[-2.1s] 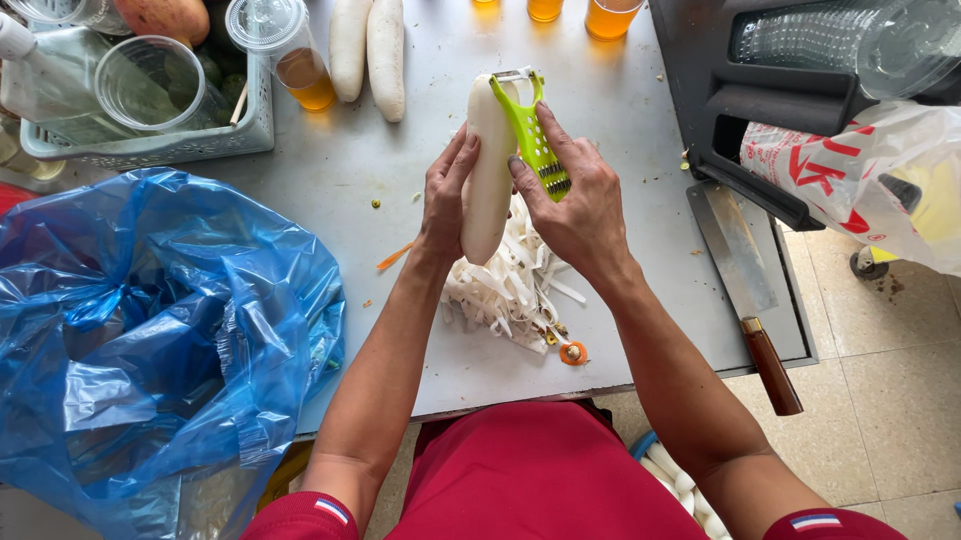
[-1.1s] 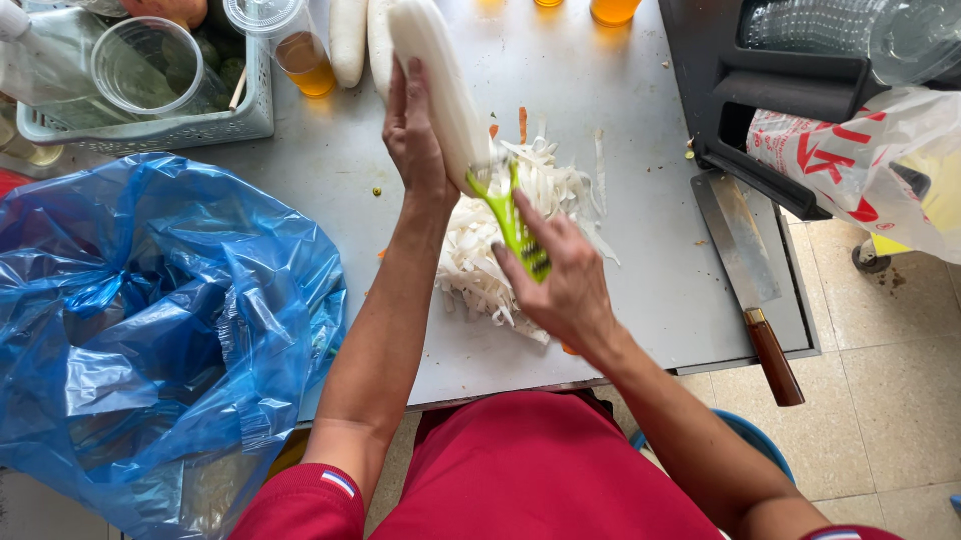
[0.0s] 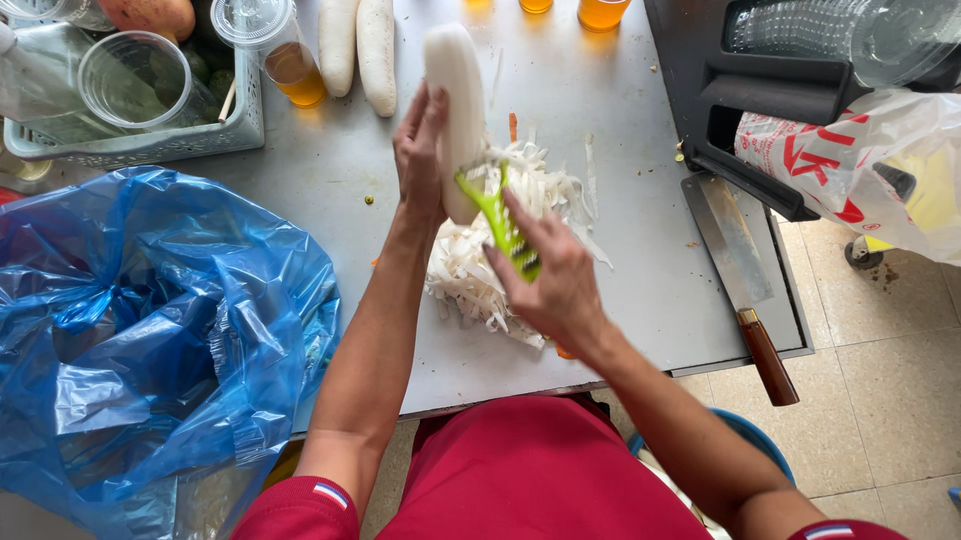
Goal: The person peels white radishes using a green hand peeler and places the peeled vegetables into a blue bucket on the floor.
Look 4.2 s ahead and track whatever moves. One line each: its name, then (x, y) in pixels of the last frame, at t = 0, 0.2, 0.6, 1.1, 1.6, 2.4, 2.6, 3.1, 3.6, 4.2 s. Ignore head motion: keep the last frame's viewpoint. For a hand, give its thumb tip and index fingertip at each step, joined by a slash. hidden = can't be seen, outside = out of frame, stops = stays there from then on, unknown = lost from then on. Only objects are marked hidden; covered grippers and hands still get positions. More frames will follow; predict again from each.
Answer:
green hand peeler: (499, 218) (494, 259) (520, 137) (520, 167) (519, 181) (506, 233) (518, 237) (508, 224) (515, 168) (531, 179)
white radish: (458, 123) (421, 92) (478, 156) (476, 146) (463, 129) (454, 108) (438, 87) (449, 99) (465, 110) (481, 145)
left hand: (437, 94)/(450, 69) (396, 70)/(427, 56) (471, 129)/(479, 93) (469, 124)/(460, 78) (441, 96)/(462, 84) (439, 85)/(445, 54) (412, 57)/(425, 34) (435, 77)/(431, 34) (460, 95)/(430, 47) (465, 113)/(484, 90)
right hand: (492, 254)/(509, 189) (488, 285)/(503, 223) (506, 175)/(533, 110) (510, 206)/(534, 141) (507, 216)/(532, 152) (495, 264)/(514, 204) (503, 269)/(526, 206) (496, 260)/(515, 198) (501, 214)/(526, 147) (517, 214)/(543, 148)

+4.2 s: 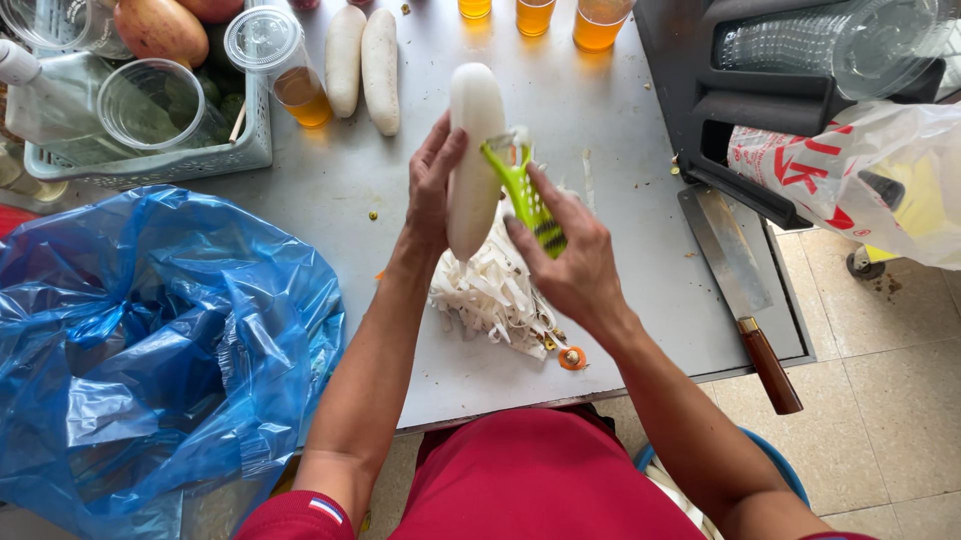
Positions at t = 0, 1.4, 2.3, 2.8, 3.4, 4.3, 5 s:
green hand peeler: (522, 192) (496, 273) (521, 254) (548, 142) (520, 269) (525, 213) (524, 213)
white radish: (475, 160) (438, 114) (432, 114) (495, 175) (437, 113) (469, 150) (484, 157)
left hand: (458, 130)/(476, 108) (422, 89)/(421, 65) (393, 80)/(443, 71) (488, 157)/(503, 124) (406, 76)/(443, 82) (438, 108)/(476, 108) (473, 127)/(478, 101)
right hand: (511, 226)/(534, 162) (486, 302)/(502, 246) (512, 283)/(529, 226) (532, 176)/(559, 110) (506, 298)/(524, 241) (516, 244)/(537, 182) (513, 248)/(535, 188)

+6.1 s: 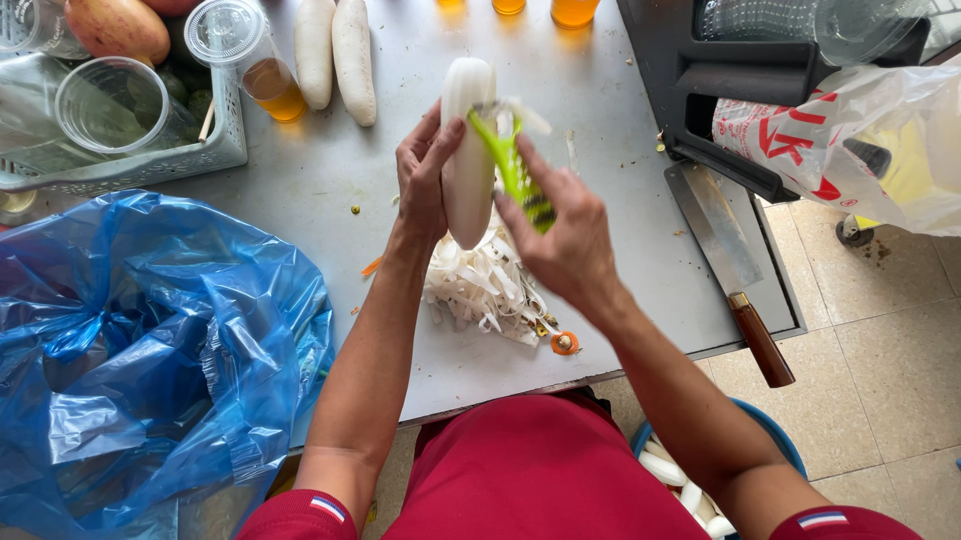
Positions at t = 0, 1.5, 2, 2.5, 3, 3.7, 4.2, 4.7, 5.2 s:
green hand peeler: (510, 164) (512, 230) (523, 126) (507, 256) (531, 126) (513, 226) (527, 125) (511, 263) (500, 199)
white radish: (467, 153) (434, 116) (483, 158) (417, 101) (492, 158) (433, 105) (486, 156) (427, 102) (459, 130)
left hand: (456, 126)/(466, 94) (391, 77)/(431, 74) (459, 129)/(475, 101) (368, 64)/(414, 59) (461, 122)/(489, 112) (376, 68)/(435, 65) (453, 117)/(489, 106) (373, 66)/(424, 58) (409, 87)/(460, 83)
right hand: (504, 206)/(525, 142) (504, 261)/(523, 199) (506, 158)/(535, 97) (496, 289)/(511, 225) (513, 156)/(544, 96) (501, 262)/(521, 203) (505, 160)/(538, 97) (500, 295)/(515, 238) (491, 233)/(510, 169)

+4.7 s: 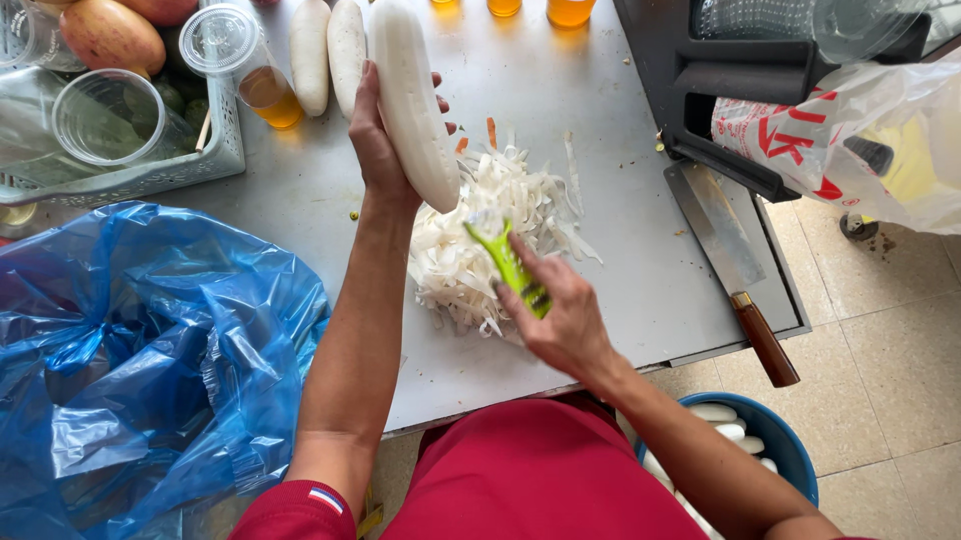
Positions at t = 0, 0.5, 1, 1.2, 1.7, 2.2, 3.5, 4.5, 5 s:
green hand peeler: (506, 262) (494, 199) (564, 244) (567, 239) (573, 220) (549, 135) (504, 118) (509, 110) (498, 230)
white radish: (411, 105) (444, 132) (505, 98) (578, 102) (629, 76) (567, 86) (559, 79) stops
long white radish: (347, 63) (347, 63) (347, 63) (347, 63) (347, 63) (385, 37) (460, 154) (456, 157) (397, 94)
left hand: (363, 69)/(414, 60) (399, 90)/(450, 84) (486, 72)/(488, 67) (585, 95)/(540, 64) (497, 41)/(463, 36) (405, 74)/(358, 17) (436, 131)/(475, 131) (438, 130)/(476, 131) (359, 73)/(399, 66)
right hand: (496, 295)/(510, 237) (485, 234)/(502, 169) (552, 267)/(572, 221) (559, 260)/(577, 218) (563, 243)/(579, 202) (551, 141)/(547, 121) (486, 153)/(517, 97) (488, 143)/(523, 79) (485, 262)/(505, 203)

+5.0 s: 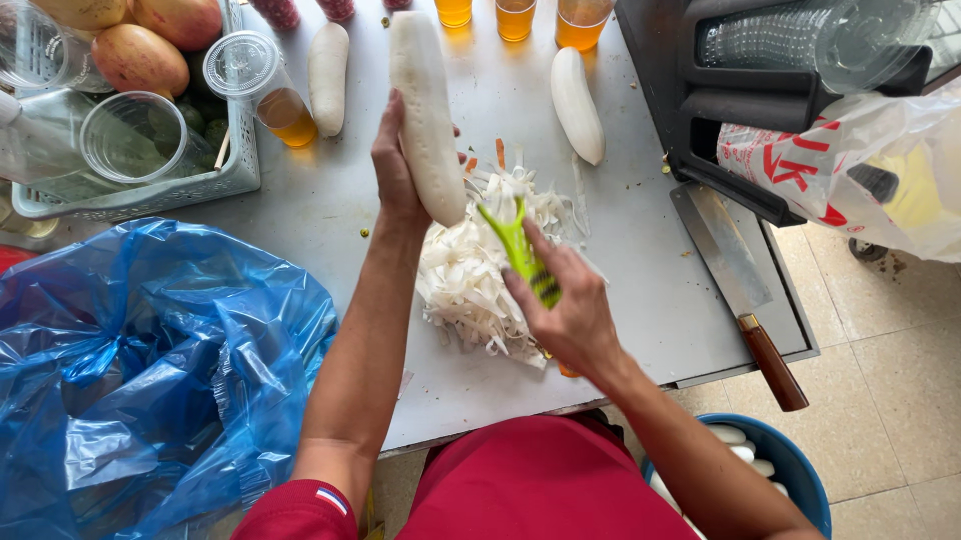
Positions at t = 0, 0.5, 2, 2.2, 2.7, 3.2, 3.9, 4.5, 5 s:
green hand peeler: (518, 249) (533, 129) (521, 194) (553, 132) (503, 272) (550, 142) (512, 269) (553, 138) (521, 271)
long white radish: (426, 118) (483, 170) (480, 158) (499, 174) (442, 115) (504, 172) (427, 116) (504, 187) (447, 119)
left hand: (389, 97)/(426, 90) (464, 145)/(485, 125) (460, 130)/(471, 98) (480, 147)/(493, 114) (418, 90)/(424, 66) (480, 141)/(508, 141) (392, 89)/(435, 80) (490, 160)/(514, 134) (411, 87)/(447, 76)
right hand: (505, 280)/(525, 222) (511, 162)/(546, 99) (507, 225)/(533, 160) (533, 165)/(568, 99) (497, 304)/(514, 241) (527, 177)/(563, 113) (500, 300)/(518, 240) (535, 168)/(565, 106) (504, 301)/(525, 240)

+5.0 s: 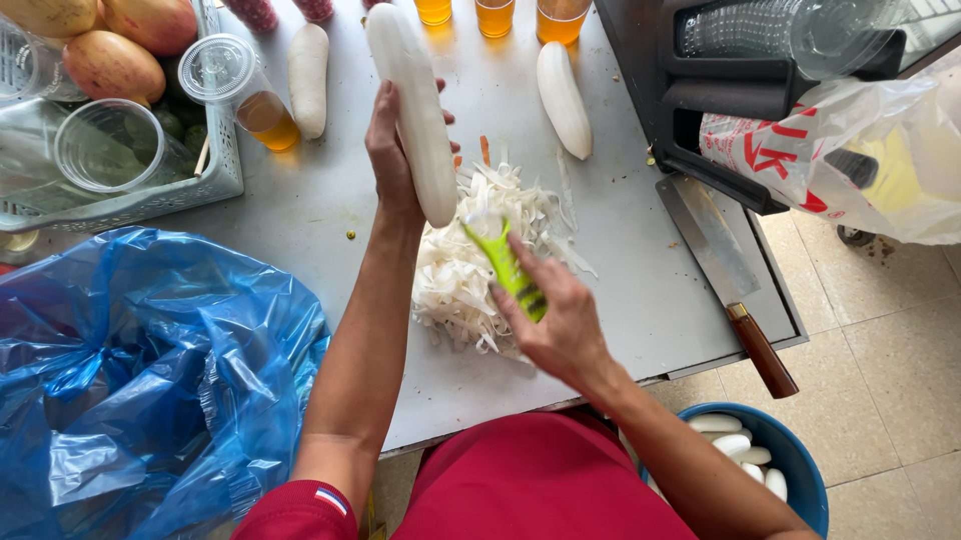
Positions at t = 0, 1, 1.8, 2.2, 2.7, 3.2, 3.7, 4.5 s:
green hand peeler: (505, 266) (515, 187) (513, 204) (529, 243) (579, 190) (585, 221) (580, 205) (508, 162)
long white radish: (416, 114) (462, 161) (467, 168) (427, 126) (448, 215) (433, 239) (424, 225) (469, 211)
left hand: (384, 84)/(422, 71) (438, 135)/(468, 119) (460, 144)/(460, 101) (430, 112)/(427, 78) (465, 247)/(477, 180) (441, 265)/(469, 224) (401, 213)/(477, 194) (449, 166)/(472, 153)
right hand: (488, 296)/(507, 234) (503, 221)/(529, 155) (501, 236)/(525, 172) (519, 279)/(533, 220) (576, 236)/(565, 169) (588, 253)/(560, 197) (581, 249)/(560, 191) (495, 195)/(516, 136)

